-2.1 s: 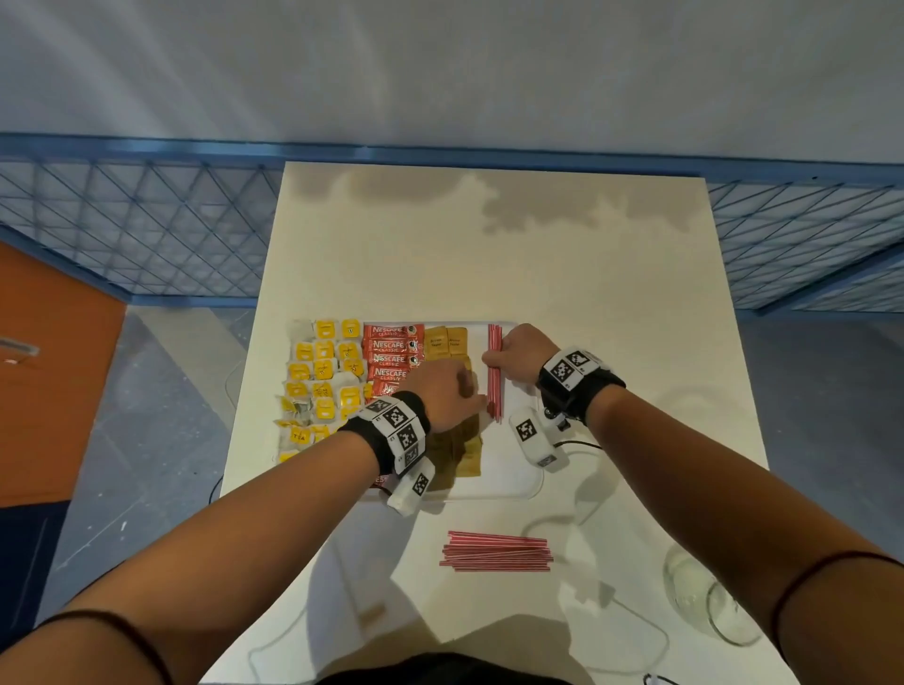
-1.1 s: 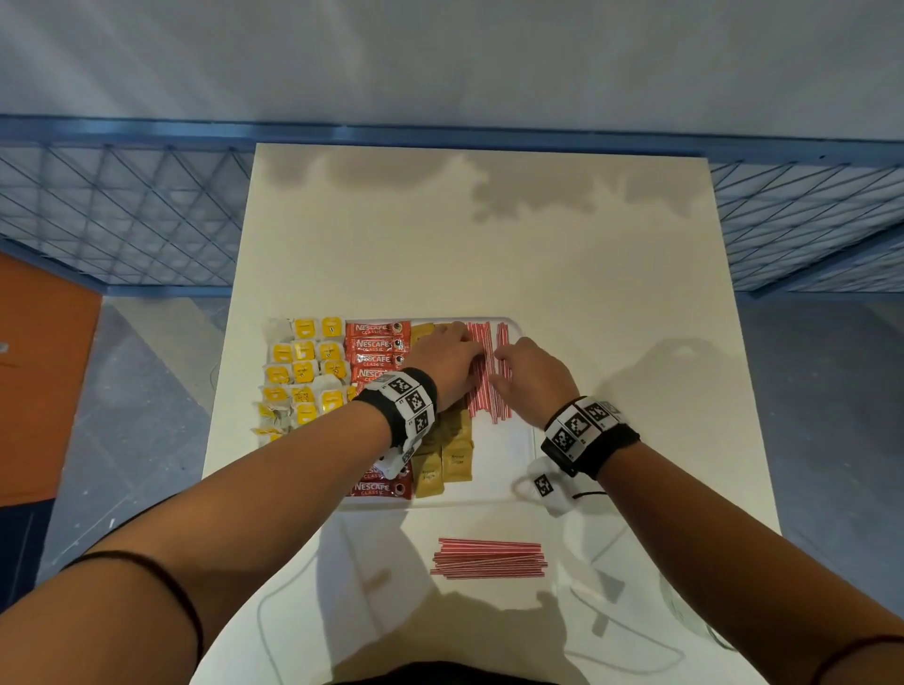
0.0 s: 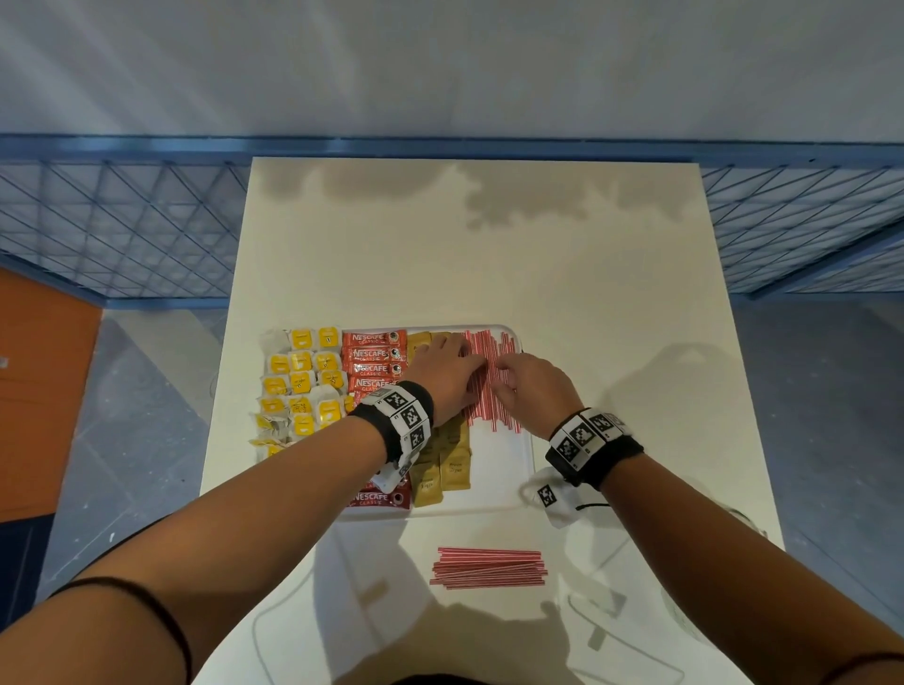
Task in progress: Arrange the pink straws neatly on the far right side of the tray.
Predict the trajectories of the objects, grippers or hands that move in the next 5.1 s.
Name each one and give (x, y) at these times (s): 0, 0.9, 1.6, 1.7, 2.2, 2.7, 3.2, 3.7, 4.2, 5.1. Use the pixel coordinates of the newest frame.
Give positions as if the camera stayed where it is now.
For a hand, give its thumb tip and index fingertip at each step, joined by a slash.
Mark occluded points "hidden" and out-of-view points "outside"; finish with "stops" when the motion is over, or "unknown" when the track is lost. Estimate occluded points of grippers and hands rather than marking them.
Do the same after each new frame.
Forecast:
left hand: (477, 397)/(481, 358) (477, 426)/(484, 372) (477, 418)/(483, 379) (481, 432)/(483, 389) (458, 493)/(474, 475) (422, 496)/(408, 485) (415, 484)/(425, 467) (457, 555)/(456, 528) (480, 587)/(478, 553) (479, 574)/(468, 571)
right hand: (495, 380)/(496, 364) (501, 425)/(502, 382) (505, 417)/(512, 386) (501, 424)/(506, 394) (489, 480)/(491, 453) (467, 478)/(471, 475) (459, 480)/(470, 493) (487, 536)/(490, 509) (507, 598)/(509, 555) (529, 604)/(525, 593)

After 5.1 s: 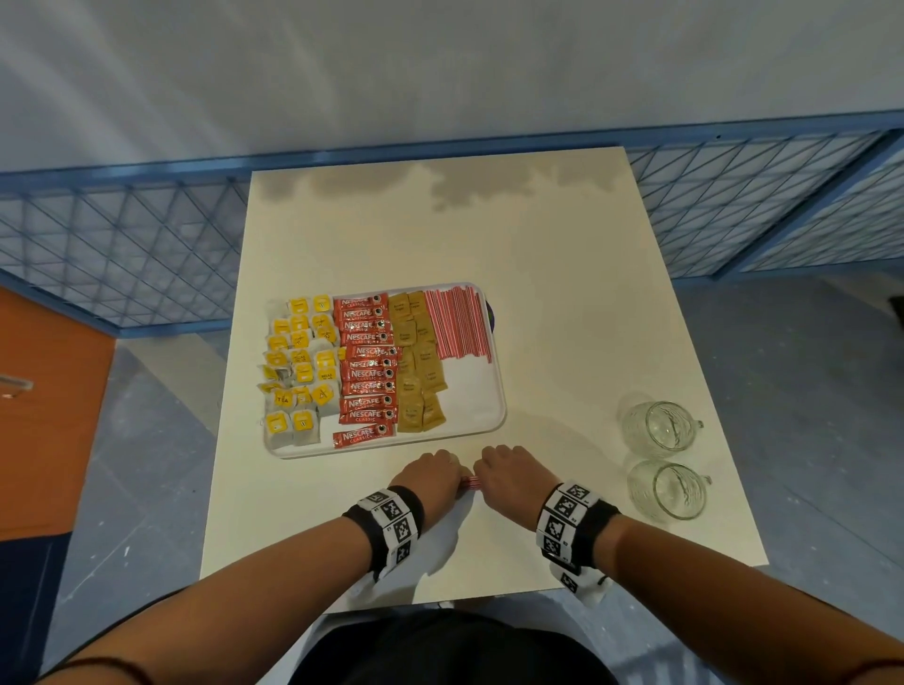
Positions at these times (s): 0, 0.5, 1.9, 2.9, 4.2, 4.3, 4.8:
bunch of pink straws: (472, 482) (473, 488) (458, 415) (467, 369) (468, 395) stops
left hand: (461, 482)/(453, 485) (457, 487)/(450, 488) (470, 431)/(444, 451) (475, 387)/(472, 400) (462, 382)/(459, 369) stops
right hand: (509, 511)/(503, 497) (502, 510)/(504, 500) (451, 378)/(476, 407) (450, 358)/(478, 379) (466, 381)/(474, 374) (467, 380)/(478, 373) (476, 379)/(479, 374)

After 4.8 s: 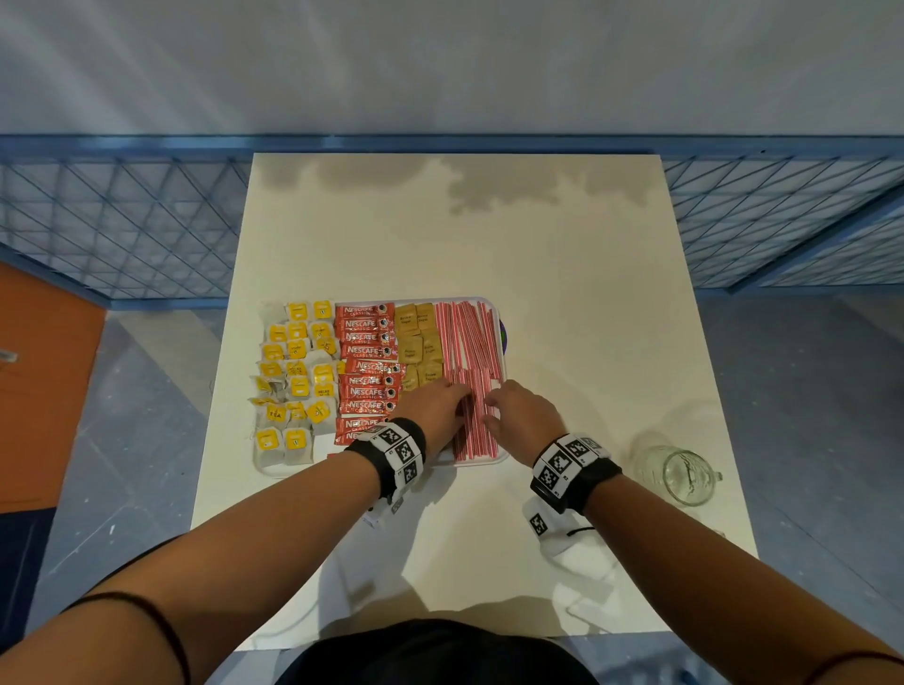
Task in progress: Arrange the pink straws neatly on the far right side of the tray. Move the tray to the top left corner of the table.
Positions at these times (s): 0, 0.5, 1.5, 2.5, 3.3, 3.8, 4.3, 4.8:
bunch of pink straws: (475, 418) (477, 417) (475, 419) (433, 246) stops
white tray of sachets: (380, 383) (380, 383) (380, 383) (380, 383) (385, 384) (374, 396) (352, 375) (324, 336)
left hand: (464, 412)/(470, 391) (469, 415)/(472, 392) (446, 378)/(448, 364) (373, 383)/(374, 368) (280, 432)/(272, 444) (271, 419)/(261, 430) (229, 407)/(238, 419) (197, 364)/(201, 373)
right hand: (484, 408)/(487, 401) (495, 405)/(497, 397) (485, 377)/(479, 354) (511, 388)/(514, 369) (483, 420)/(501, 417) (470, 416)/(492, 429) (458, 392)/(481, 404) (431, 361)/(453, 368)

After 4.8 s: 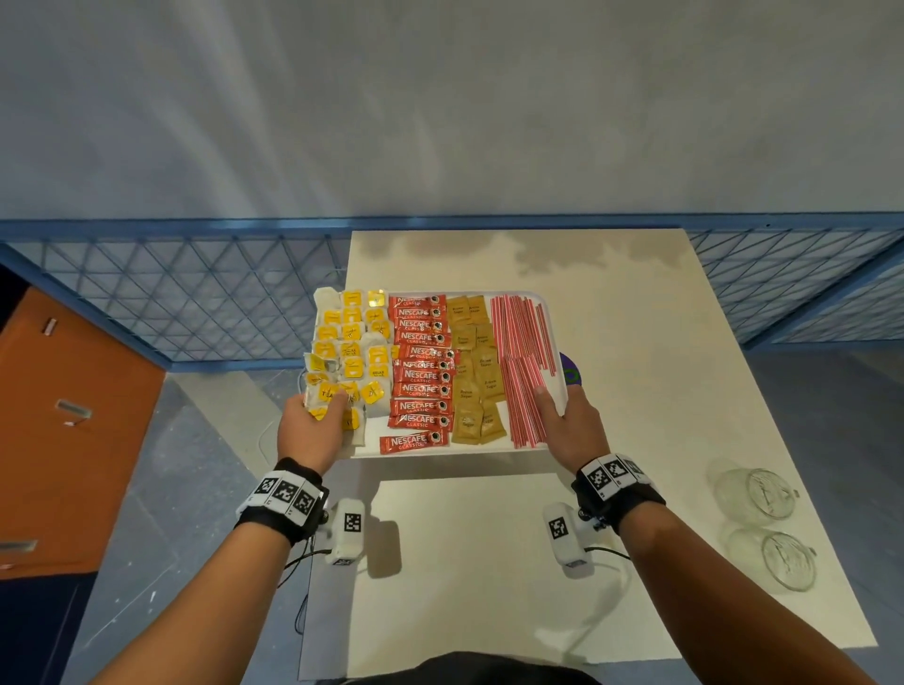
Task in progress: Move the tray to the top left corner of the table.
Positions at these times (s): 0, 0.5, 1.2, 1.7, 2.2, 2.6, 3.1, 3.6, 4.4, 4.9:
white tray of sachets: (435, 373) (430, 327) (436, 273) stops
left hand: (339, 394)/(337, 403) (338, 344)/(339, 357) (361, 281)/(357, 294) (371, 283)/(365, 291) (398, 305)/(355, 289) (407, 317)/(349, 292) (405, 318)/(350, 295) (404, 318)/(354, 294) (391, 316)/(372, 304) (428, 403)/(419, 388)
right hand: (539, 388)/(551, 397) (528, 340)/(540, 351) (514, 278)/(532, 294) (508, 284)/(530, 298) (499, 301)/(523, 304) (488, 314)/(520, 302) (485, 315)/(519, 301) (484, 319)/(521, 300) (494, 316)/(507, 304) (517, 394)/(519, 384)

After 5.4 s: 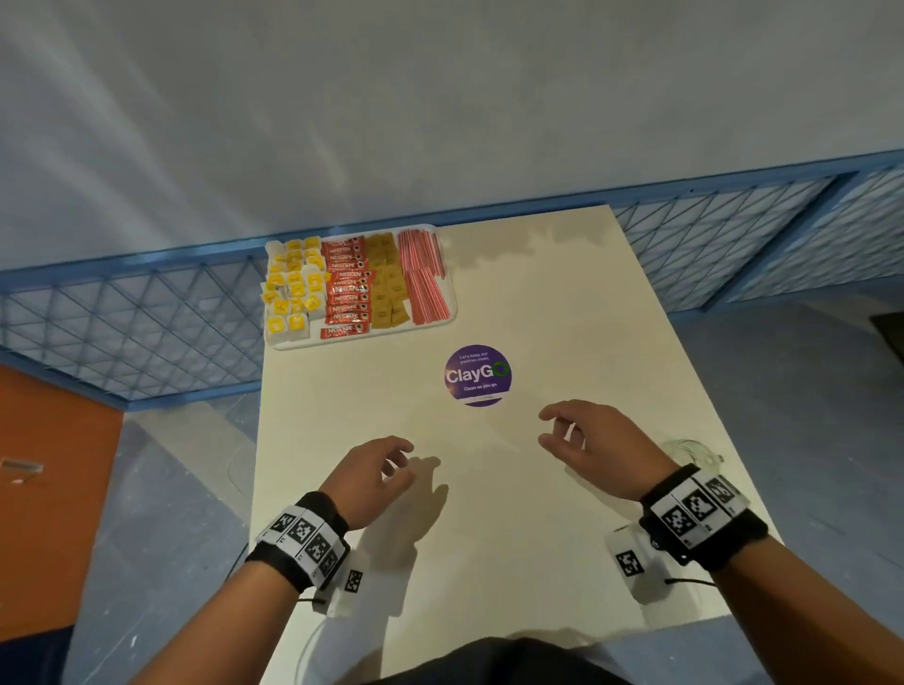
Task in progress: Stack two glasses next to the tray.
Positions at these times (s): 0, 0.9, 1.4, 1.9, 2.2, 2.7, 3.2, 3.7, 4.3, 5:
clear glass mug: (694, 458) (694, 458) (689, 462) (674, 452) (658, 451) (647, 445) (637, 449) (643, 466) (630, 456) (519, 413)
clear glass mug: (713, 526) (713, 526) (713, 526) (713, 526) (713, 526) (713, 526) (713, 526) (712, 529) (695, 508) (599, 416)
left hand: (415, 470)/(415, 451) (615, 469)/(607, 452) (631, 473)/(622, 455) (672, 490)/(636, 425) (684, 482)/(637, 413) (669, 475)/(629, 415) (664, 478)/(620, 420) (670, 495)/(627, 439) (655, 484)/(612, 430) (546, 436)/(513, 399)
right hand: (541, 437)/(539, 419) (690, 443)/(684, 434) (688, 442)/(687, 443) (671, 429)/(668, 433) (654, 424)/(648, 425) (657, 426)/(648, 416) (698, 519)/(671, 479) (707, 568)/(671, 494) (699, 542)/(667, 479) (603, 443)/(578, 389)

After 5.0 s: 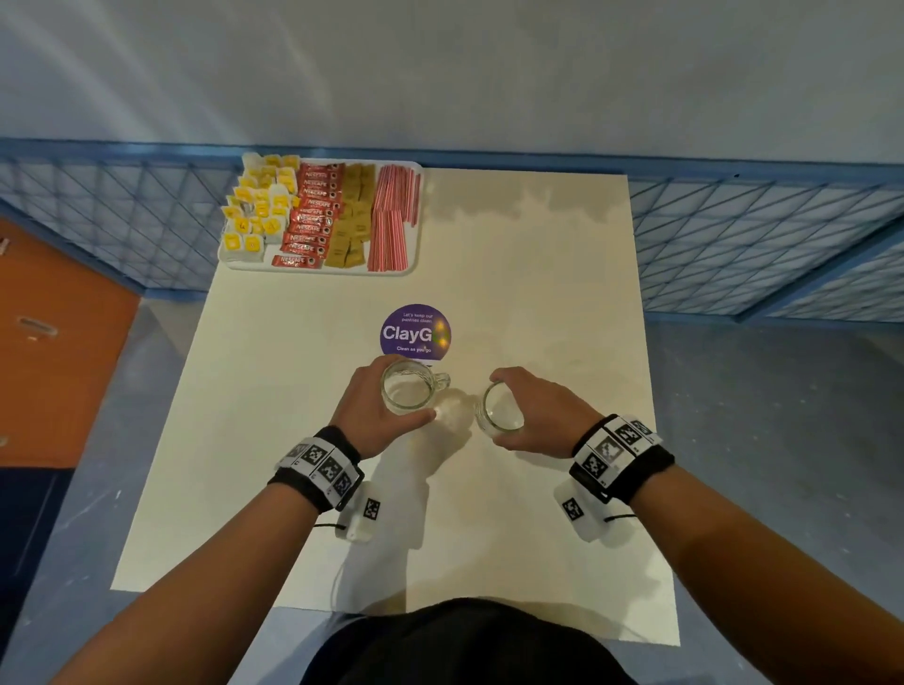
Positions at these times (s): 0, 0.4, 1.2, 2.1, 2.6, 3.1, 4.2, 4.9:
clear glass mug: (410, 386) (379, 344) (376, 331) (368, 326) stops
clear glass mug: (500, 408) (456, 348) (437, 322) (447, 323) (446, 320) (445, 301) (437, 205) (439, 180)
left hand: (435, 415)/(414, 370) (401, 370)/(382, 328) (395, 360)/(380, 318) (437, 346)/(432, 311) (441, 336)/(432, 318) (441, 321)/(430, 295) (430, 222)/(421, 188) (432, 190)/(423, 165)
right hand: (495, 437)/(493, 375) (451, 374)/(452, 326) (431, 347)/(435, 302) (479, 324)/(477, 321) (472, 323)/(469, 325) (476, 305)/(472, 308) (464, 208)/(462, 209) (465, 180)/(462, 182)

